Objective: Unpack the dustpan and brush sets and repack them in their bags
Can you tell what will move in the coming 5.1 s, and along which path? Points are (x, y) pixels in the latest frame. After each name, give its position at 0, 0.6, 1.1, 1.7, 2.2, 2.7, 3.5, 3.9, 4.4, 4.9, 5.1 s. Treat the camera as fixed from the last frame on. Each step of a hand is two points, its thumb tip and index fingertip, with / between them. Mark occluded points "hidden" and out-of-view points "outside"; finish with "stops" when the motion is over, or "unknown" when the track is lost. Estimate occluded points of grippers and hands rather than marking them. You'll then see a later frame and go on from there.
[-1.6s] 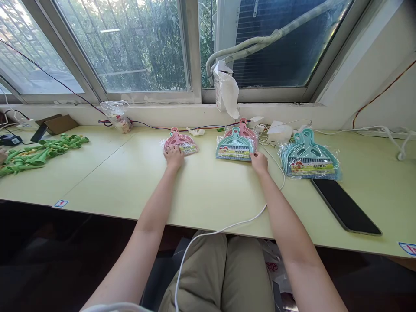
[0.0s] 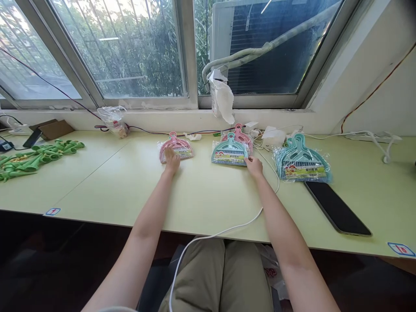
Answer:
teal dustpan: (231, 151) (231, 152) (211, 153) (208, 151) (204, 149) (209, 150) (211, 153) (212, 159) (212, 161) (219, 153) (219, 152)
teal hand brush: (231, 150) (231, 151) (210, 152) (207, 150) (204, 148) (209, 149) (211, 152) (213, 158) (213, 160) (220, 152) (219, 150)
yellow-green paper label: (229, 159) (231, 159) (213, 162) (211, 159) (209, 156) (214, 157) (216, 160) (221, 161) (222, 162) (227, 155) (226, 155)
clear plastic bag: (231, 152) (231, 153) (210, 154) (207, 152) (205, 150) (210, 151) (211, 154) (212, 161) (211, 163) (217, 155) (217, 153)
left hand: (177, 156)/(176, 145) (183, 150)/(181, 143) (199, 148)/(202, 151) (196, 147)/(197, 150) (190, 145)/(193, 147) (193, 145)/(198, 146) (188, 144)/(190, 149) (186, 142)/(185, 139) (192, 148)/(191, 151) (202, 167)/(203, 168) (202, 164)/(201, 166)
right hand: (245, 158)/(244, 160) (247, 156)/(244, 158) (231, 151)/(228, 154) (214, 168)/(209, 165) (217, 166)/(218, 169) (219, 155)/(219, 161) (220, 155)/(224, 154) (224, 154)/(226, 151) (224, 155)/(225, 153) (232, 151)/(233, 148) (232, 151)/(233, 148)

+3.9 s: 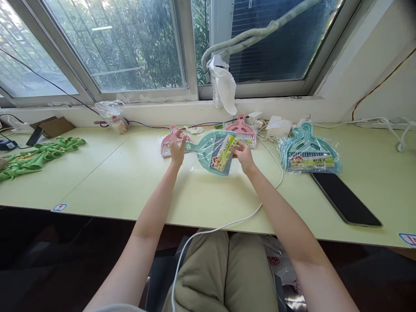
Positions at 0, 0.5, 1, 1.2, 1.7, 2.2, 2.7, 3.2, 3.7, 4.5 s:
teal dustpan: (214, 152) (214, 154) (221, 146) (221, 144) (228, 140) (230, 148) (231, 140) (224, 143) (214, 143) (220, 145)
teal hand brush: (215, 151) (215, 153) (222, 144) (221, 142) (228, 139) (230, 146) (232, 139) (225, 142) (214, 143) (224, 143)
yellow-green paper label: (224, 153) (224, 155) (230, 148) (228, 147) (232, 145) (234, 151) (237, 144) (232, 147) (222, 153) (225, 174)
clear plastic bag: (214, 153) (212, 156) (219, 148) (218, 146) (223, 143) (222, 146) (177, 133) (170, 134) (165, 135) (165, 135)
left hand: (186, 134)/(185, 132) (193, 141)/(192, 144) (204, 160)/(205, 161) (203, 157)/(203, 159) (219, 158)/(217, 166) (219, 155)/(215, 161) (176, 140)/(179, 143) (162, 143)/(159, 141) (199, 141)/(200, 139) (219, 160)/(216, 152)
right hand: (227, 146)/(228, 143) (226, 148)/(227, 145) (235, 143)/(236, 140) (234, 143)/(236, 139) (238, 145)/(239, 142) (235, 152)/(238, 147) (241, 146)/(243, 144) (234, 146)/(238, 147) (226, 147)/(227, 147) (217, 152)/(221, 151)

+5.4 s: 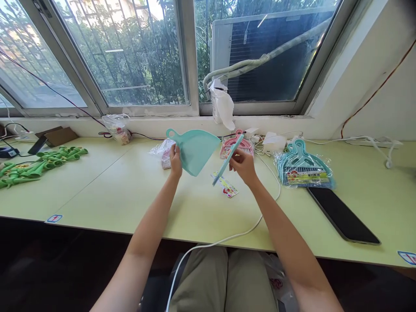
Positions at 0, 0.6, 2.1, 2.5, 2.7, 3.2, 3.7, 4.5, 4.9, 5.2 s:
teal dustpan: (196, 150) (201, 180) (200, 179) (200, 179) (200, 179) (201, 179) (201, 166) (216, 172) (218, 173) (219, 176)
teal hand brush: (228, 159) (241, 183) (241, 182) (240, 182) (240, 181) (233, 177) (222, 173) (216, 170) (218, 172) (219, 174)
left hand: (178, 144)/(180, 144) (199, 166)/(194, 171) (189, 164)/(191, 163) (190, 163)/(192, 163) (190, 163)/(192, 163) (194, 163)/(194, 163) (193, 155)/(194, 156) (214, 159)/(214, 158) (216, 162)/(217, 160) (218, 164)/(217, 162)
right hand: (225, 156)/(227, 157) (237, 174)/(242, 174) (237, 173)/(242, 171) (237, 174)/(243, 171) (237, 173)/(243, 171) (233, 165)/(239, 165) (223, 164)/(229, 164) (223, 158)/(224, 158) (220, 160)/(220, 157) (219, 161)/(221, 159)

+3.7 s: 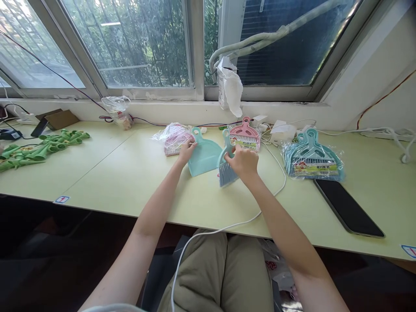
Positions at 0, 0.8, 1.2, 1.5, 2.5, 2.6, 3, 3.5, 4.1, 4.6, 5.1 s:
teal dustpan: (205, 155) (220, 161) (222, 163) (223, 165) (208, 144) (209, 144) (214, 147) (218, 149) (216, 145) (218, 145) (220, 146)
teal hand brush: (227, 162) (220, 159) (222, 161) (223, 164) (208, 144) (208, 144) (213, 146) (218, 148) (216, 144) (217, 144) (219, 145)
yellow-green paper label: (231, 177) (231, 177) hidden hidden (227, 174) (226, 177) (219, 160) (222, 158) (222, 151) stops
left hand: (197, 143)/(198, 144) (219, 148)/(219, 146) (222, 151)/(222, 149) (223, 153)/(222, 151) (199, 144)/(199, 143) (200, 145)/(199, 144) (209, 147)/(208, 145) (216, 155)/(214, 148) (214, 153)/(210, 143) stops
right hand: (228, 153)/(234, 153) (229, 147)/(229, 146) (225, 149)/(225, 146) (224, 150)/(226, 148) (228, 168)/(228, 164) (226, 169)/(226, 163) (222, 151)/(228, 150) (227, 148)/(234, 151) (232, 146)/(244, 140) (226, 151)/(227, 153) (227, 149)/(229, 154)

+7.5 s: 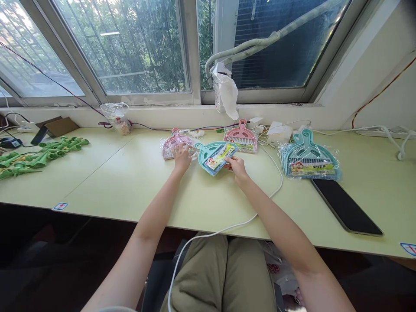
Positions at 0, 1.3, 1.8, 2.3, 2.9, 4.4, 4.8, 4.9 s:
teal dustpan: (214, 157) (215, 147) (212, 148) (219, 144) (219, 144) (225, 147) stops
teal hand brush: (214, 155) (214, 146) (211, 146) (218, 142) (218, 142) (225, 145) stops
yellow-green paper label: (220, 158) (220, 152) (218, 153) (224, 149) (225, 149) (231, 153) stops
clear plastic bag: (183, 141) (195, 132) (204, 130) (213, 132) (215, 134) (224, 143) stops
left hand: (188, 156)/(193, 149) (184, 138)/(170, 133) (198, 142)/(194, 135) (210, 150)/(206, 137) (213, 155)/(206, 137) (219, 156)/(218, 148) (219, 155)/(197, 138) (219, 155)/(200, 137)
right hand: (225, 158)/(223, 158) (223, 153)/(223, 154) (221, 154)/(220, 155) (226, 151)/(226, 152) (227, 150)/(228, 150) (236, 146)/(237, 144) stops

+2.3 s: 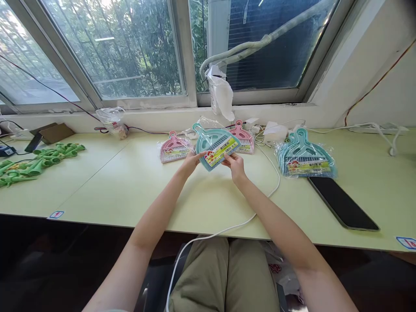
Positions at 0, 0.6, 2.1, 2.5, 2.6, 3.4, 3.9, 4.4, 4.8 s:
teal dustpan: (216, 146) (216, 146) (222, 148) (223, 148) (223, 148) (221, 152) (218, 157) (212, 160) (211, 161)
teal hand brush: (215, 144) (215, 144) (222, 146) (223, 147) (223, 147) (220, 150) (218, 155) (213, 158) (212, 158)
yellow-green paper label: (221, 151) (222, 150) (228, 154) (230, 153) (229, 153) (227, 157) (224, 160) (220, 163) (220, 163)
clear plastic bag: (209, 134) (211, 136) (221, 145) (222, 145) (222, 145) (219, 150) (216, 154) (210, 159) (210, 159)
left hand: (207, 152)/(203, 139) (210, 156)/(203, 139) (217, 157)/(215, 150) (217, 157)/(194, 140) (216, 156)/(197, 139) (217, 162)/(218, 161) (213, 163)/(218, 155) (212, 162)/(221, 150) (211, 161)/(219, 149)
right hand: (223, 152)/(224, 153) (224, 152)/(225, 151) (233, 147)/(234, 145) (235, 148)/(236, 145) (235, 149)/(237, 145) (231, 153)/(234, 151) (227, 154)/(229, 152) (222, 155)/(222, 154) (220, 155)/(221, 156)

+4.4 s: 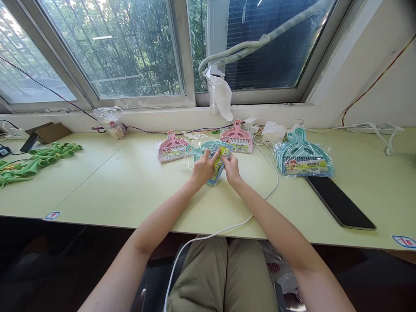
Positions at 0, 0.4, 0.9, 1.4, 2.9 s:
teal dustpan: (211, 160) (210, 161) (217, 156) (225, 151) (226, 150)
teal hand brush: (211, 158) (211, 158) (217, 153) (224, 149) (226, 148)
yellow-green paper label: (218, 163) (218, 163) (227, 154) (232, 156) (231, 156)
clear plastic bag: (209, 159) (209, 159) (216, 154) (224, 149) (225, 148)
left hand: (210, 162)/(219, 150) (209, 161)/(217, 149) (215, 165)/(225, 155) (217, 165)/(223, 160) (217, 165)/(220, 159)
right hand: (220, 155)/(221, 154) (219, 155)/(220, 156) (226, 154)/(227, 155) (236, 149)/(237, 150) (236, 150)/(237, 150)

